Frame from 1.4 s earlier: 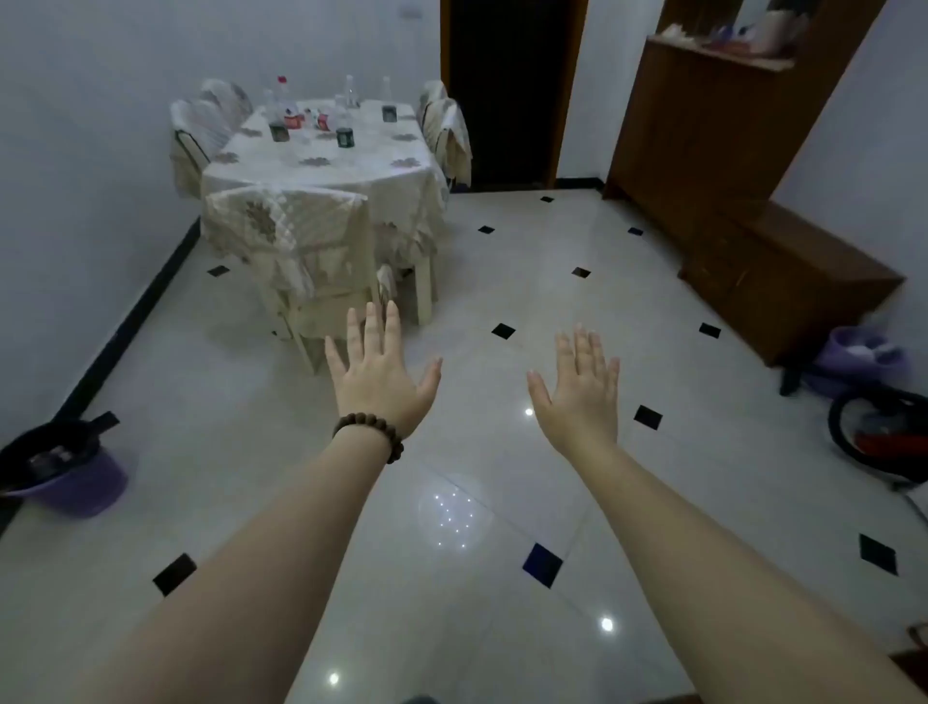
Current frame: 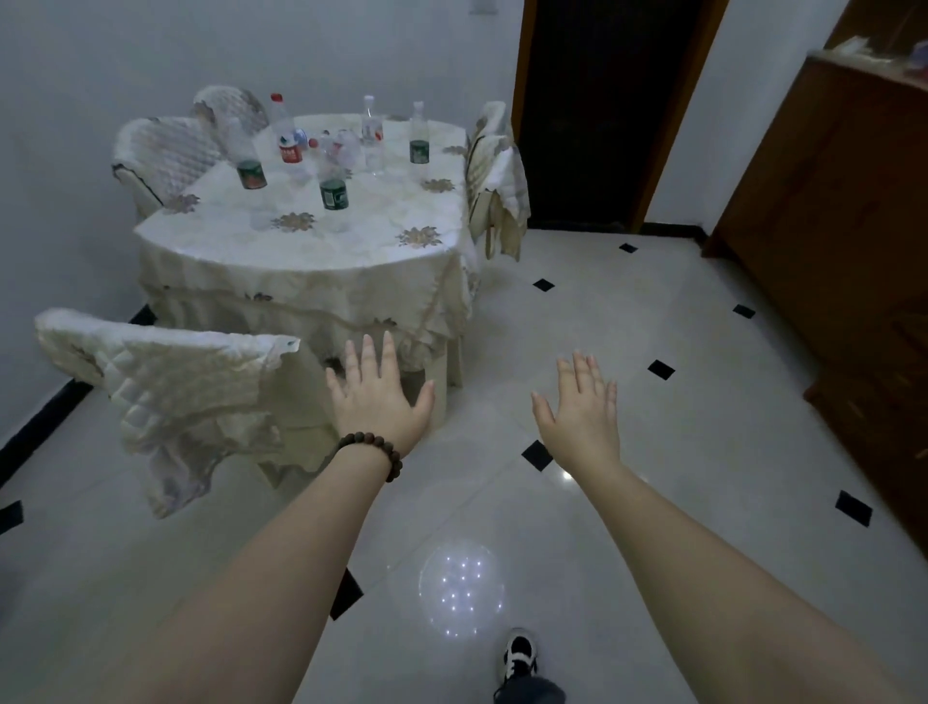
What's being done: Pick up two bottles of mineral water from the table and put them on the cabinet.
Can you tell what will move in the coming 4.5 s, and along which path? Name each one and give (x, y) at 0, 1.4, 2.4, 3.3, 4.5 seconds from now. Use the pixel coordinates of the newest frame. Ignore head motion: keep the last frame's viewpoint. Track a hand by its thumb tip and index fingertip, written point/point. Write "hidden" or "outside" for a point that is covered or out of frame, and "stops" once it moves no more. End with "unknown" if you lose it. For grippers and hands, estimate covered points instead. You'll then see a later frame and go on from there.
small green-label water bottle: (334, 189) (334, 189) (366, 144) (441, 84) (745, 262)
small green-label water bottle: (419, 144) (419, 144) (421, 139) (497, 90) (760, 325)
left hand: (427, 379)/(384, 332) (346, 183)/(306, 171) (384, 142)/(357, 135) (455, 87)/(436, 77) (736, 262)/(759, 246)
right hand: (538, 390)/(564, 355) (396, 176)/(401, 165) (411, 137)/(429, 126) (488, 83)/(508, 77) (758, 300)/(808, 328)

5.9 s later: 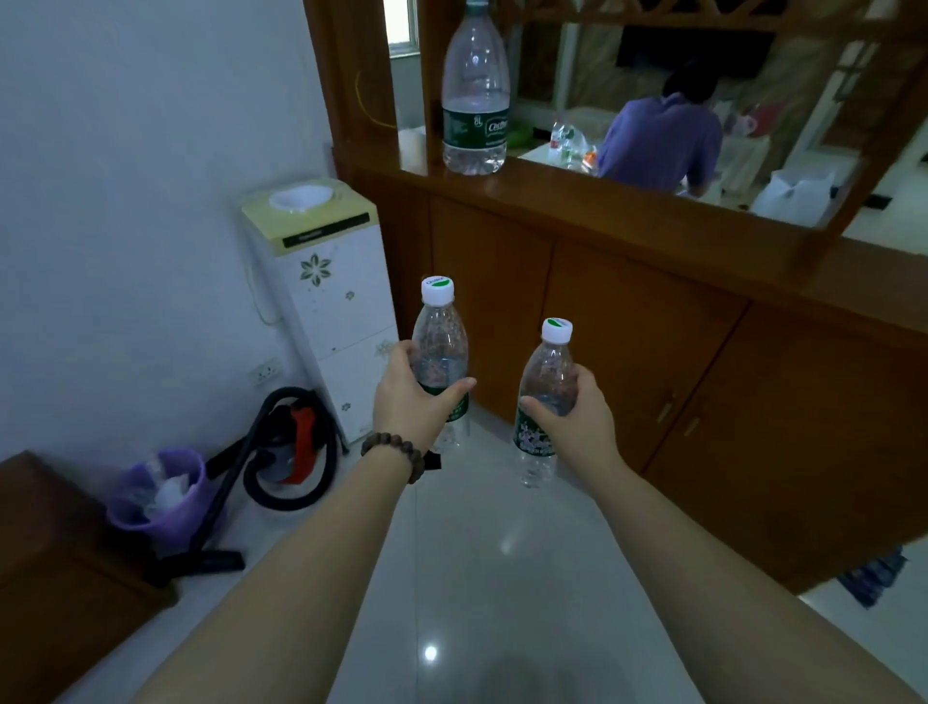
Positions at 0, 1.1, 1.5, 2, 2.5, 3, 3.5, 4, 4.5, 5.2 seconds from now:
small green-label water bottle: (441, 366) (481, 158) (489, 158) (490, 162) (489, 161) (477, 156) (477, 156) hidden hidden hidden
small green-label water bottle: (545, 404) (551, 123) (530, 112) (527, 118) (529, 116) (535, 107) hidden hidden hidden hidden
left hand: (473, 377)/(423, 344) (511, 131)/(481, 119) (511, 129)/(482, 118) (515, 134)/(487, 120) (513, 132)/(473, 118) (489, 158)/(456, 145) (382, 262)/(336, 268) (296, 601)/outside unknown
right hand: (521, 398)/(558, 363) (540, 121)/(562, 109) (521, 111)/(541, 98) (517, 121)/(534, 106) (520, 124)/(541, 111) (512, 153)/(520, 138) (392, 251)/(382, 238) (291, 502)/(241, 488) outside unknown

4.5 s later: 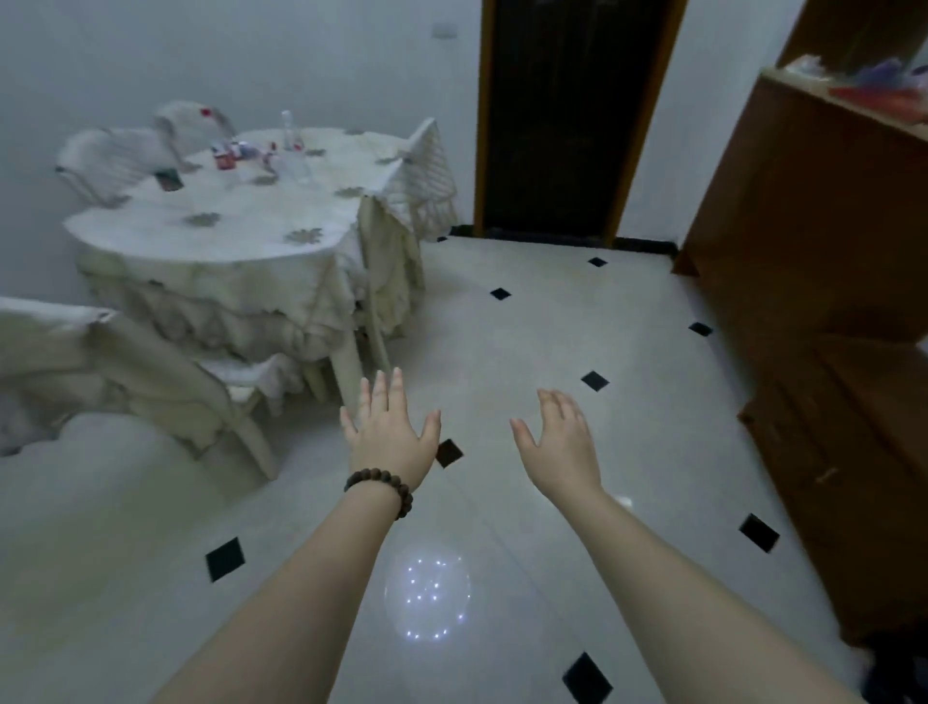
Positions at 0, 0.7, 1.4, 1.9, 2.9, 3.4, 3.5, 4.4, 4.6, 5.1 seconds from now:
small green-label water bottle: (167, 174) (167, 174) (167, 174) (167, 174) (167, 174) (167, 174) (167, 174) (165, 166) (180, 152) (276, 127)
clear white-capped bottle with red and white label: (293, 144) (293, 144) (293, 144) (293, 144) (295, 143) (262, 133) (252, 133) (244, 149) (249, 142) (303, 115)
left hand: (431, 404)/(392, 365) (278, 267)/(238, 254) (226, 204)/(196, 196) (221, 169)/(197, 163) (237, 173)/(214, 172) (192, 160)/(167, 165) (181, 158)/(147, 162) (176, 159)/(149, 155) (192, 146)/(166, 140) (280, 123)/(266, 114)
right hand: (517, 416)/(544, 387) (358, 260)/(374, 247) (292, 202)/(300, 197) (278, 172)/(286, 169) (285, 143)/(300, 132) (254, 133)/(265, 120) (244, 134)/(255, 121) (232, 148)/(248, 138) (238, 141)/(256, 131) (291, 113)/(313, 103)

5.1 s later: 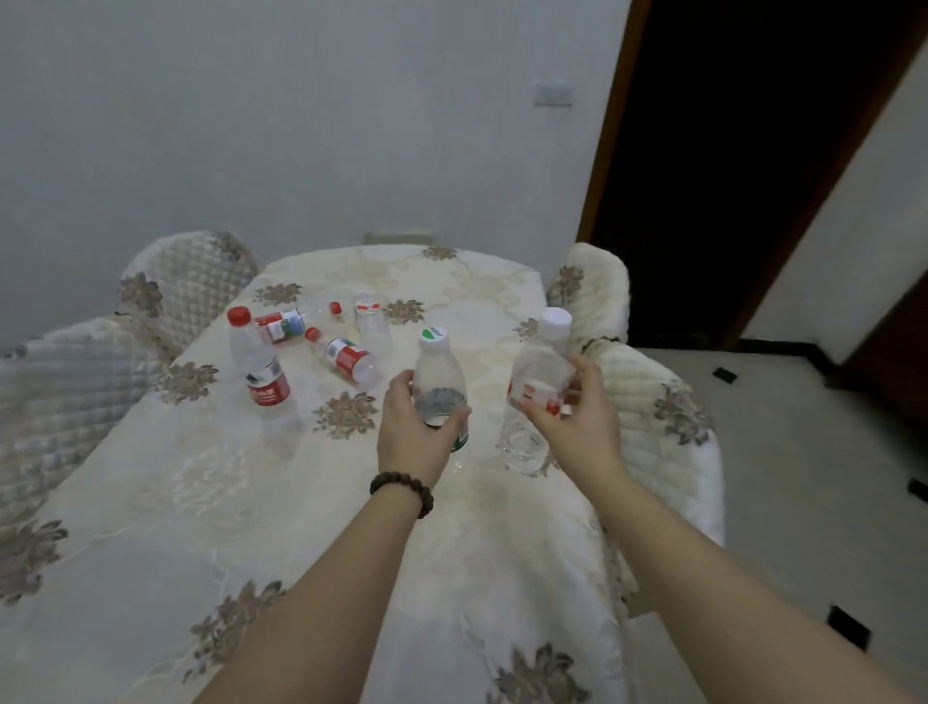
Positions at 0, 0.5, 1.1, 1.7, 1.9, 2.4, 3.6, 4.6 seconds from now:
small green-label water bottle: (441, 398) (816, 428) hidden hidden hidden hidden hidden hidden
clear white-capped bottle with red and white label: (538, 392) outside hidden hidden hidden hidden hidden hidden
left hand: (468, 403)/(418, 371) (876, 460)/(805, 394) unknown
right hand: (513, 397)/(558, 355) outside unknown

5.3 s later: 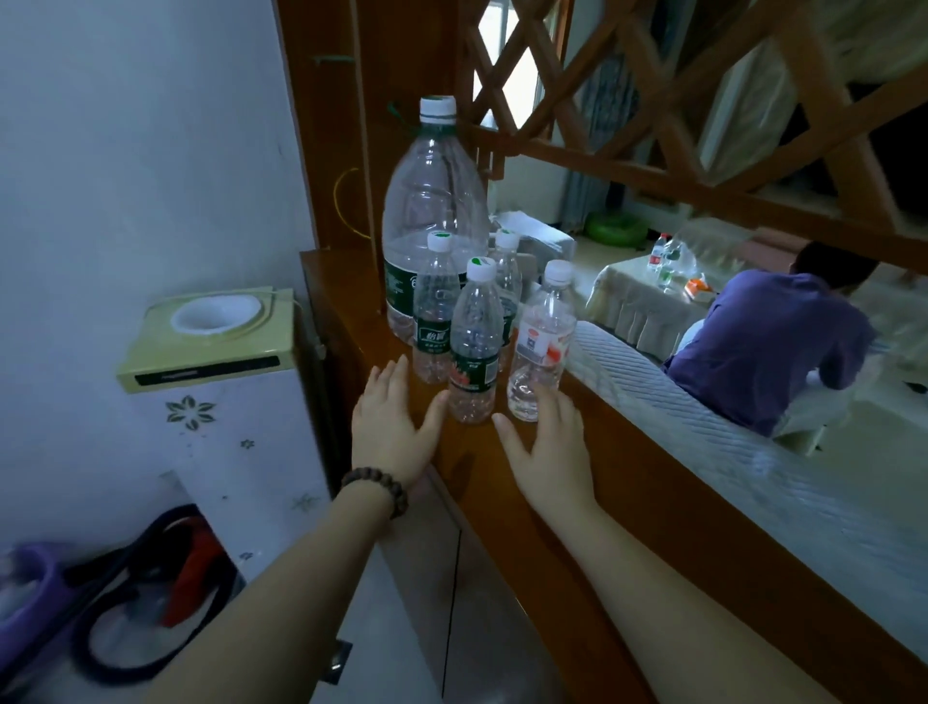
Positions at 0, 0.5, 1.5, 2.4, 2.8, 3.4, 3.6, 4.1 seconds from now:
left hand: (444, 387)/(401, 349) (101, 639)/(22, 617) unknown
right hand: (497, 413)/(529, 377) (168, 612)/(214, 531) unknown

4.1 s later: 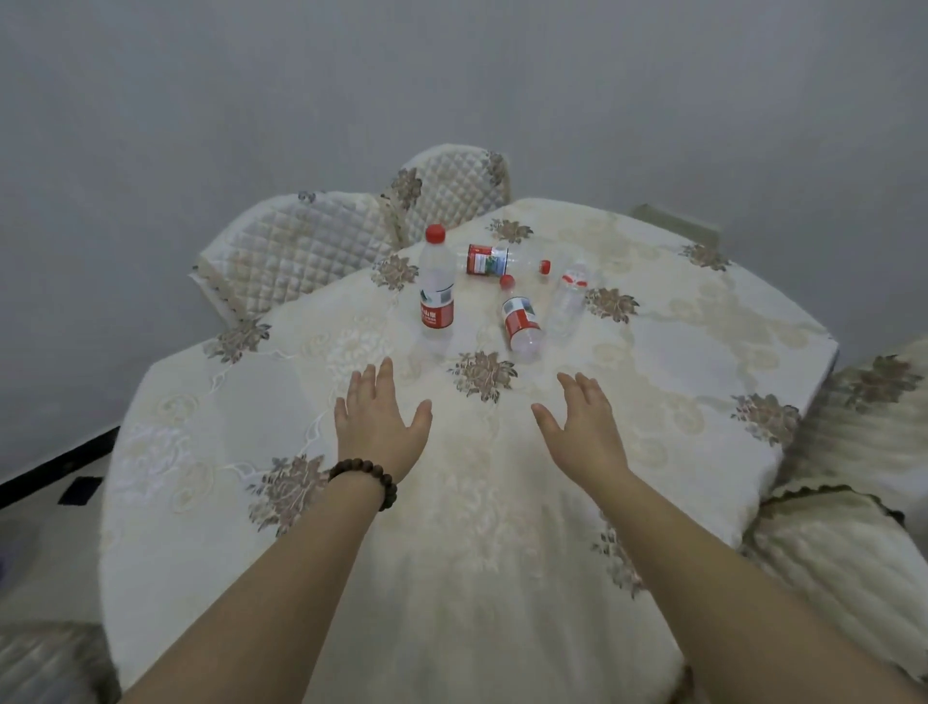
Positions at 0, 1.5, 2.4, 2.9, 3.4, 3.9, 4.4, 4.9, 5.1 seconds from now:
red-capped red-label water bottle: (436, 295) (429, 290) (461, 341) (633, 503) hidden hidden hidden hidden hidden
red-capped red-label water bottle: (519, 319) (509, 307) (594, 326) (865, 599) hidden hidden hidden hidden hidden
left hand: (422, 396)/(382, 354) (449, 306)/(422, 286) (488, 376)/(454, 342) (662, 576)/(622, 489) unknown
right hand: (538, 402)/(564, 373) (497, 320)/(525, 296) (573, 364)/(616, 326) (801, 651)/outside unknown

